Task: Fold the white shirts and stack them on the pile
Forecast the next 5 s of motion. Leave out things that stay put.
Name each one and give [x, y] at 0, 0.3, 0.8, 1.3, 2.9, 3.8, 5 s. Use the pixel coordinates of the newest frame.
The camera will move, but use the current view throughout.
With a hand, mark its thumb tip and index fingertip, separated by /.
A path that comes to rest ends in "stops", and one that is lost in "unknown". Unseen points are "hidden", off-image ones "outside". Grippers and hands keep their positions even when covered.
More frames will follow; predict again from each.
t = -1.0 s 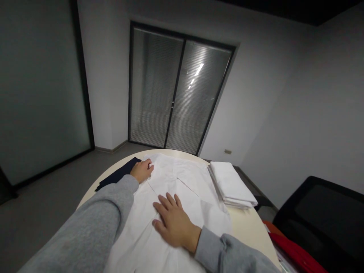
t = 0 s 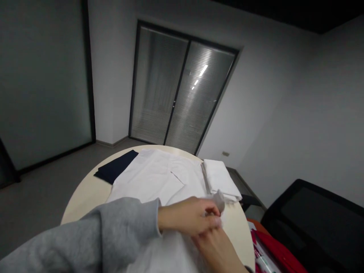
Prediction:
white button-up shirt: [165, 193] [167, 208] [165, 211] [159, 207] [161, 216] [161, 216] [158, 214]
left hand: [219, 221]/[219, 218] [173, 212]/[174, 195] [157, 183]/[152, 188] [94, 166]/[87, 161] [137, 271]/[147, 226] unknown
right hand: [198, 233]/[189, 227] [220, 240]/[205, 230] [188, 255]/[174, 226] [164, 239]/[157, 218] [194, 223]/[175, 213] outside [227, 234]/[226, 222]

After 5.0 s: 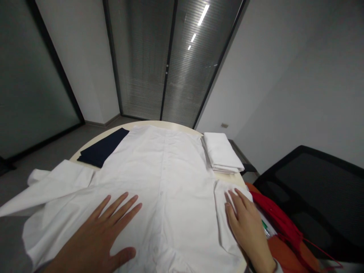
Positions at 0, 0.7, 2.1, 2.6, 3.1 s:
white button-up shirt: [156, 193] [158, 194] [157, 183] [157, 175] [163, 185]
right hand: [228, 204]/[227, 193] [250, 204]/[238, 190] [251, 185]/[242, 176] [166, 210]/[163, 196] [186, 222]/[182, 201]

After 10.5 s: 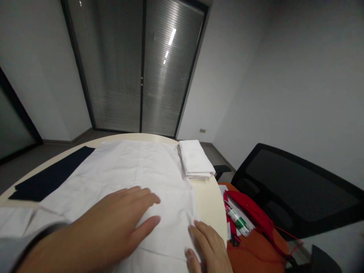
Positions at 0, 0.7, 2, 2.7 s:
white button-up shirt: [134, 193] [129, 194] [121, 202] [120, 201]
right hand: [192, 249]/[191, 229] [204, 256]/[199, 231] unknown

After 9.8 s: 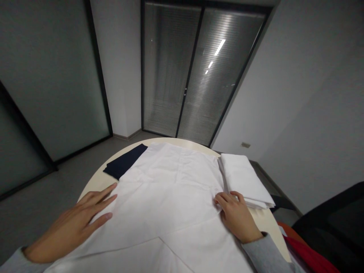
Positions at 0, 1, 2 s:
right hand: [227, 210]/[215, 205] [228, 210]/[216, 206] [233, 225]/[231, 213]

